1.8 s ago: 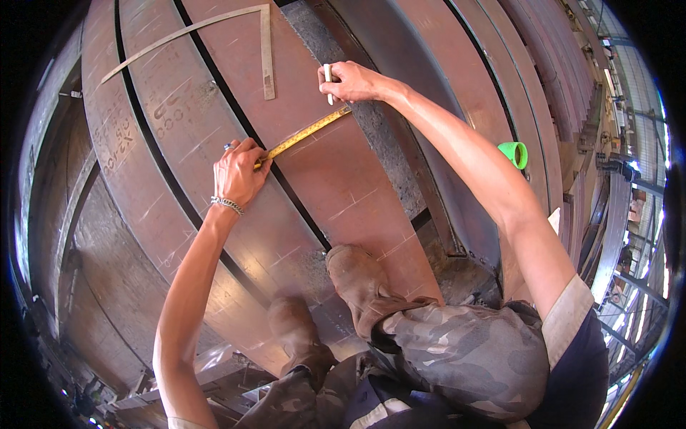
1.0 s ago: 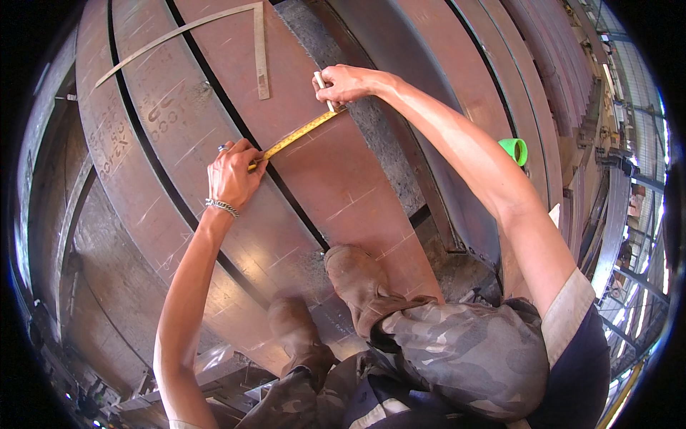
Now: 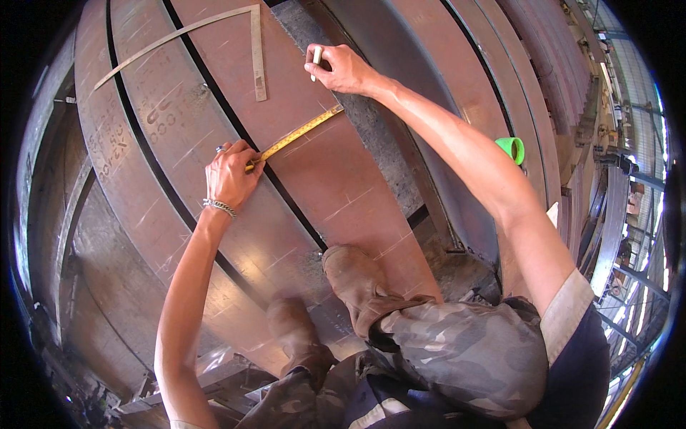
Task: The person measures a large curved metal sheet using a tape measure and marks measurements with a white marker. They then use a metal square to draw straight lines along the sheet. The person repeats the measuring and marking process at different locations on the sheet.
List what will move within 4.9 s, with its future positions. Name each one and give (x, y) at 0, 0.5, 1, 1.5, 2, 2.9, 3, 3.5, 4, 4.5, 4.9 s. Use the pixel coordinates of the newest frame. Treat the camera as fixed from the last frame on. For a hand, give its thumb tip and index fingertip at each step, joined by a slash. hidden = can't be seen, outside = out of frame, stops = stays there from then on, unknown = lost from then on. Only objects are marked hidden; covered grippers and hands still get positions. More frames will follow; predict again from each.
yellow tape measure: (255, 163) (257, 161) (261, 160) (264, 158) (264, 158) (264, 157) (263, 157) (231, 161) (114, 235) (115, 364) (127, 348)
white marker: (316, 62) (289, 84) (273, 117) (277, 118) (276, 119) (275, 90) (279, 81) (308, 19) (267, 67) (258, 75) (285, 58)
left hand: (258, 164)/(254, 159) (260, 164)/(257, 158) (264, 161)/(261, 156) (266, 159)/(264, 155) (267, 159)/(265, 155) (266, 158)/(263, 154) (265, 159)/(262, 153) (240, 158)/(232, 154) (119, 223)/(115, 222) (113, 348)/(108, 349) (130, 332)/(124, 333)
right hand: (305, 68)/(312, 69) (280, 89)/(286, 92) (264, 126)/(274, 128) (269, 123)/(280, 125) (269, 125)/(280, 125) (264, 98)/(271, 97) (266, 89)/(272, 89) (294, 16)/(298, 29) (258, 66)/(270, 69) (259, 90)/(266, 70) (290, 70)/(294, 55)

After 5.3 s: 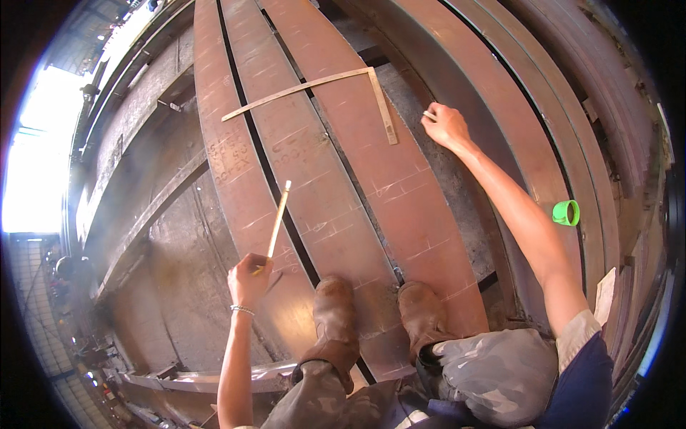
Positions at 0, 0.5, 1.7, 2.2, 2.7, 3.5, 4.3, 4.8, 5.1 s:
yellow tape measure: (260, 268) (280, 241) (291, 201) (285, 204) stops
white marker: (430, 115) (492, 130) (493, 163) (398, 160) (338, 155) (322, 167) (318, 170) (312, 145) (314, 132)
left hand: (268, 262)/(264, 260) (287, 239)/(283, 237) (293, 204)/(290, 200) (288, 206)/(286, 201) (287, 208)/(286, 204) (287, 210)/(287, 205) (287, 210)/(287, 203) (286, 209)/(286, 205) (282, 205)/(280, 200)
right hand: (424, 117)/(429, 117) (484, 128)/(488, 128) (473, 133)/(492, 167) (383, 160)/(385, 169) (328, 158)/(334, 165) (317, 174)/(325, 176) (317, 176)/(323, 178) (302, 152)/(307, 152) (304, 135)/(308, 139)

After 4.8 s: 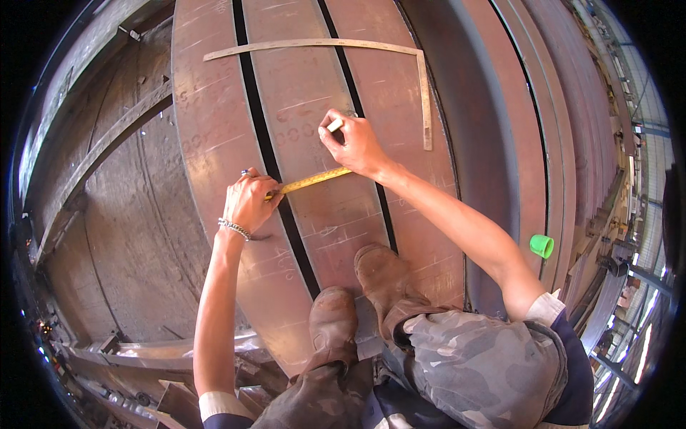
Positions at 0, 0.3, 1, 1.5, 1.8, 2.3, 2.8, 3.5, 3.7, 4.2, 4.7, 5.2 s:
yellow tape measure: (272, 193) (272, 192) (197, 240) (199, 231) (201, 231) (202, 230) (202, 231) (203, 230) (202, 231) (184, 201) (181, 176) (181, 174)
white marker: (334, 125) (349, 113) (359, 114) (341, 127) (293, 152) (241, 187) (242, 190) (229, 182) (233, 161) (279, 97) (290, 99) (291, 103)
left hand: (276, 195)/(276, 190) (275, 193)/(273, 186) (202, 241)/(199, 235) (201, 233)/(202, 224) (202, 232)/(203, 225) (203, 233)/(205, 224) (203, 232)/(205, 223) (204, 232)/(206, 223) (204, 232)/(206, 224) (186, 203)/(187, 195) (184, 178)/(185, 170) (182, 177)/(184, 169)
right hand: (319, 131)/(326, 132) (334, 112)/(337, 118) (344, 110)/(344, 119) (326, 125)/(326, 133) (282, 157)/(283, 162) (234, 195)/(242, 198) (237, 202)/(244, 202) (220, 185)/(227, 182) (222, 171)/(230, 172) (265, 97)/(266, 106) (276, 100)/(274, 103) (277, 102)/(277, 109)

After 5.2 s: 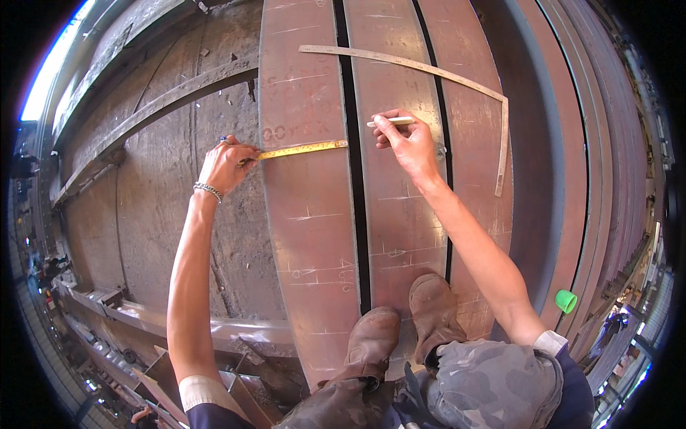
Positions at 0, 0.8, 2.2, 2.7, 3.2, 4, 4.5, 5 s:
yellow tape measure: (250, 160) (250, 157) (251, 162) (256, 153) (357, 156) (338, 135) stops
white marker: (391, 121) (309, 122) (323, 101) (407, 170) (436, 189) (440, 188) (440, 187) (419, 113)
left hand: (251, 163)/(254, 155) (251, 161)/(256, 155) (252, 165)/(257, 158) (263, 154)/(268, 145) (358, 161)/(359, 156) (344, 136)/(346, 131) stops
right hand: (378, 117)/(375, 123) (301, 127)/(308, 131) (310, 108)/(315, 108) (393, 167)/(395, 173) (425, 186)/(424, 193) (429, 185)/(428, 190) (429, 184)/(427, 188) (410, 117)/(410, 122)

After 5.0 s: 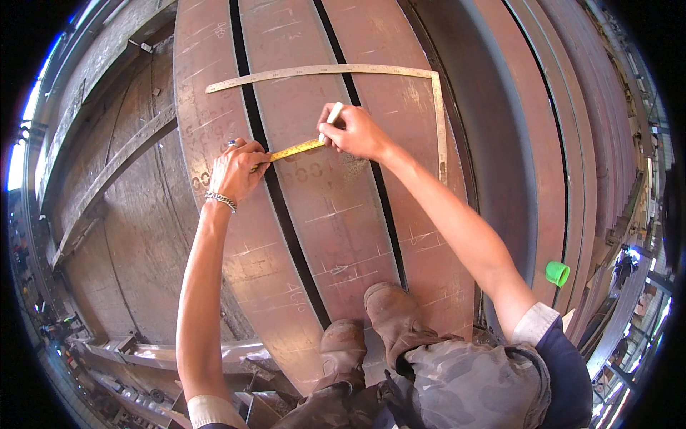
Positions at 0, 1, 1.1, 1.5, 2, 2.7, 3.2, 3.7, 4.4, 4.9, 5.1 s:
yellow tape measure: (260, 164) (261, 164) (260, 164) (261, 164) (255, 168) (230, 287) (260, 288) (279, 271) (287, 279) (287, 286) (286, 289)
white marker: (331, 120) (312, 116) (311, 116) (350, 94) (424, 97) (451, 132) (445, 130) (489, 136) (546, 156) (556, 168) (560, 176)
L-shaped metal square: (360, 69) (360, 69) (360, 69) (360, 69) (360, 69) (360, 69) (363, 67) (401, 72) (428, 69) (425, 70) (431, 64)
left hand: (265, 163)/(267, 158) (266, 164)/(266, 158) (266, 163)/(266, 158) (266, 164)/(267, 159) (258, 169)/(258, 163) (237, 279)/(229, 271) (264, 282)/(257, 275) (284, 267)/(276, 262) (299, 265)/(291, 268) (308, 286)/(306, 280) (303, 283)/(301, 276)
right hand: (322, 128)/(325, 133) (307, 131)/(315, 128) (305, 130)/(313, 126) (337, 98)/(342, 101) (412, 89)/(408, 100) (432, 132)/(448, 131) (432, 135)/(446, 130) (474, 136)/(479, 139) (528, 145)/(532, 155) (535, 158)/(541, 166) (543, 164)/(547, 174)

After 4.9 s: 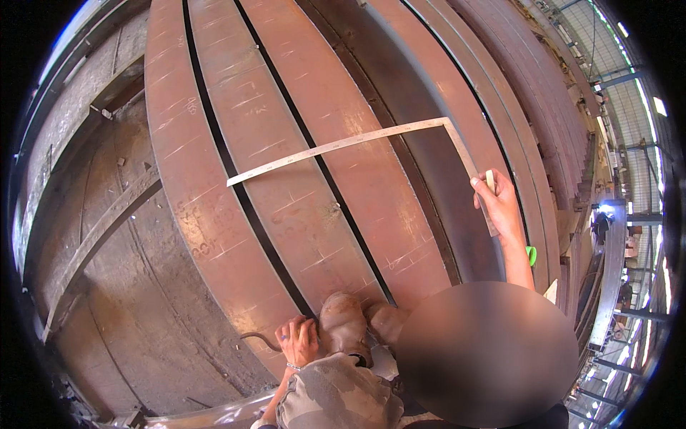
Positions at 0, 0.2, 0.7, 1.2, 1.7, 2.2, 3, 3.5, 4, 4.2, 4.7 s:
white marker: (491, 181) (494, 188) (516, 181) (503, 205) (538, 175) (449, 208) (478, 201) (482, 176) (448, 168) (440, 178) (453, 154)
L-shaped metal square: (375, 134) (380, 132) (392, 96) outside (443, 7) (358, 127) (414, 130) (429, 106) (433, 122) (440, 132) (466, 144)
left hand: (312, 326)/(310, 321) (307, 324)/(305, 319) (277, 307)/(274, 303) (366, 221)/(353, 188) (334, 35)/outside (308, 127)/(295, 111) (381, 82)/(383, 72) (431, 141)/(419, 127) (435, 195)/(427, 176) (438, 197)/(425, 177) (465, 188)/(452, 177)
right hand: (472, 179)/(478, 183) (478, 183)/(483, 189) (496, 176)/(493, 179) (469, 186)/(489, 176) (524, 157)/(512, 146) (433, 207)/(424, 209) (467, 185)/(457, 189) (482, 170)/(465, 163) (450, 167)/(427, 152) (456, 164)/(437, 154) (458, 166)/(446, 151)

